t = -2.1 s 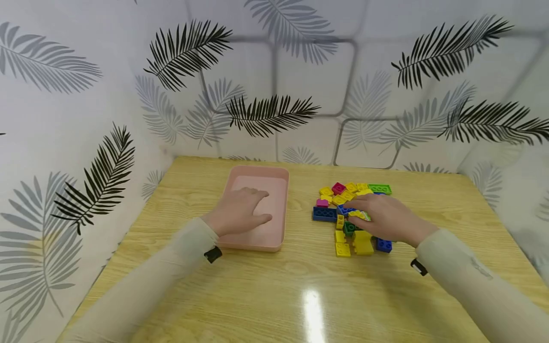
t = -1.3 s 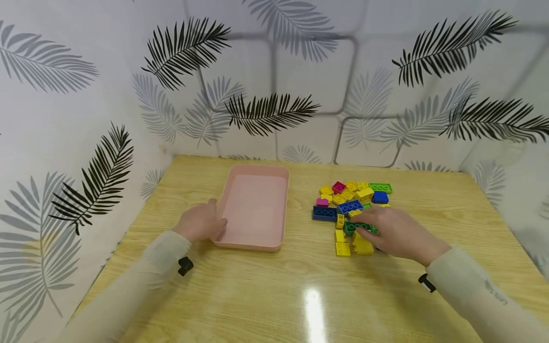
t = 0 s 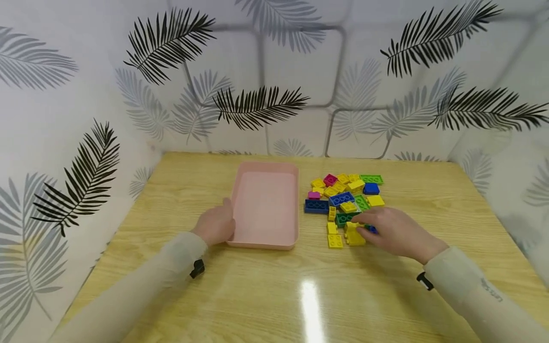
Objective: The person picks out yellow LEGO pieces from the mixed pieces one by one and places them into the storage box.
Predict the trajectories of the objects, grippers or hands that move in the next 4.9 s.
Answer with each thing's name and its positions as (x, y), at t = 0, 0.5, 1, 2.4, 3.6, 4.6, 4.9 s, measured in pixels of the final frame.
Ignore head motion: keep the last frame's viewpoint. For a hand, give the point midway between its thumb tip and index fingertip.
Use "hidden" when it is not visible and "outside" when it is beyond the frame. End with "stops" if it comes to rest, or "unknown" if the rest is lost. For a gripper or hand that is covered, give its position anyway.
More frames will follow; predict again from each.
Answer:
narrow yellow LEGO brick: (353, 227) (353, 227) (353, 227) (351, 226) (291, 188) (269, 193) (272, 197)
right hand: (349, 222) (353, 223) (351, 223) (344, 221) (288, 186) (268, 188) (271, 190)

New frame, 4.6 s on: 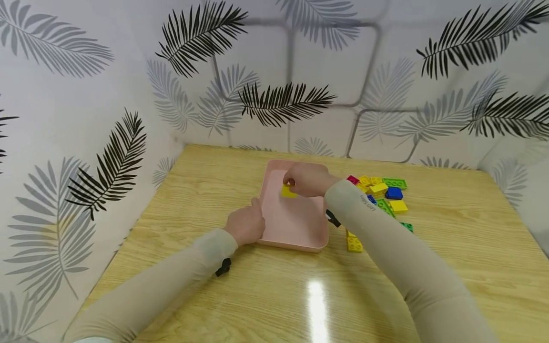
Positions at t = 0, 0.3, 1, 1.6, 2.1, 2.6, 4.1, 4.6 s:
large square yellow LEGO brick: (377, 242) (377, 242) (377, 242) (377, 242) (377, 242) (376, 241) (306, 199) (295, 204)
right hand: (288, 187) (291, 188) (325, 197) (359, 221) (366, 237) (365, 239) (302, 199) (293, 204)

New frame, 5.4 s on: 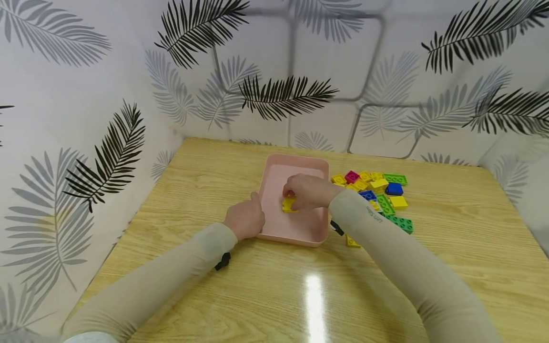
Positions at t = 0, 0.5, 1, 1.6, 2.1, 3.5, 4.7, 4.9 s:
square yellow LEGO brick: (353, 241) (353, 241) (353, 241) (353, 241) (353, 241) (356, 233) (306, 197) (306, 194)
right hand: (289, 202) (297, 202) (322, 203) (353, 220) (353, 233) (347, 231) (302, 197) (303, 194)

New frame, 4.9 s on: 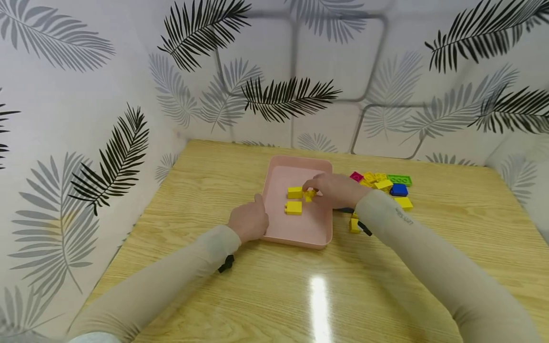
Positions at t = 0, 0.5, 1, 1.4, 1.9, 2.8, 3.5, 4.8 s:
small yellow LEGO brick: (355, 226) (355, 226) (355, 226) (355, 226) (355, 226) (355, 226) (356, 225) (294, 195)
right hand: (307, 196) (306, 188) (305, 183) (309, 184) (333, 196) (348, 223) (347, 223) (296, 196)

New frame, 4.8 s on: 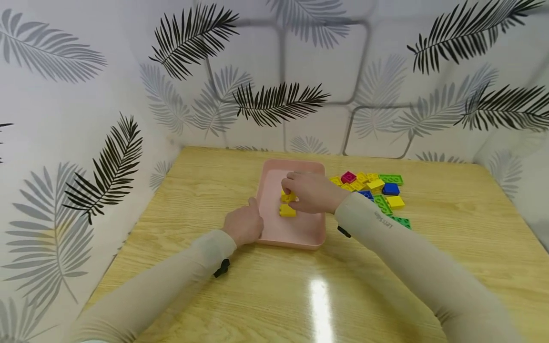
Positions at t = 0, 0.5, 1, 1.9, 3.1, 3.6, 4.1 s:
small yellow LEGO brick: (287, 197) (276, 195) stops
square yellow LEGO brick: hidden (370, 207) (370, 207) hidden (368, 206) (369, 205) (352, 193)
right hand: (289, 198) (276, 195) (273, 198) (327, 194) (358, 207) (359, 206) (341, 197)

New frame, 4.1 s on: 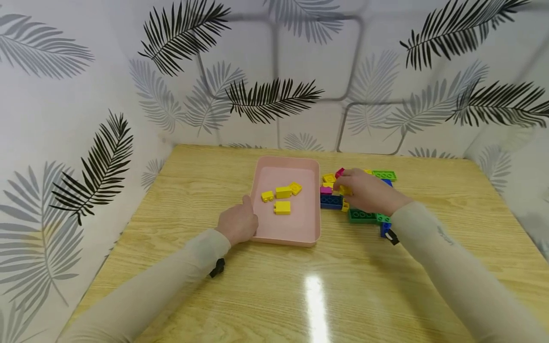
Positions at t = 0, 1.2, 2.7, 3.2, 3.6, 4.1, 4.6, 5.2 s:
square yellow LEGO brick: (346, 190) (272, 201) (267, 214) stops
right hand: (335, 193) (271, 201) (278, 203) (313, 195) (332, 198) (338, 204) stops

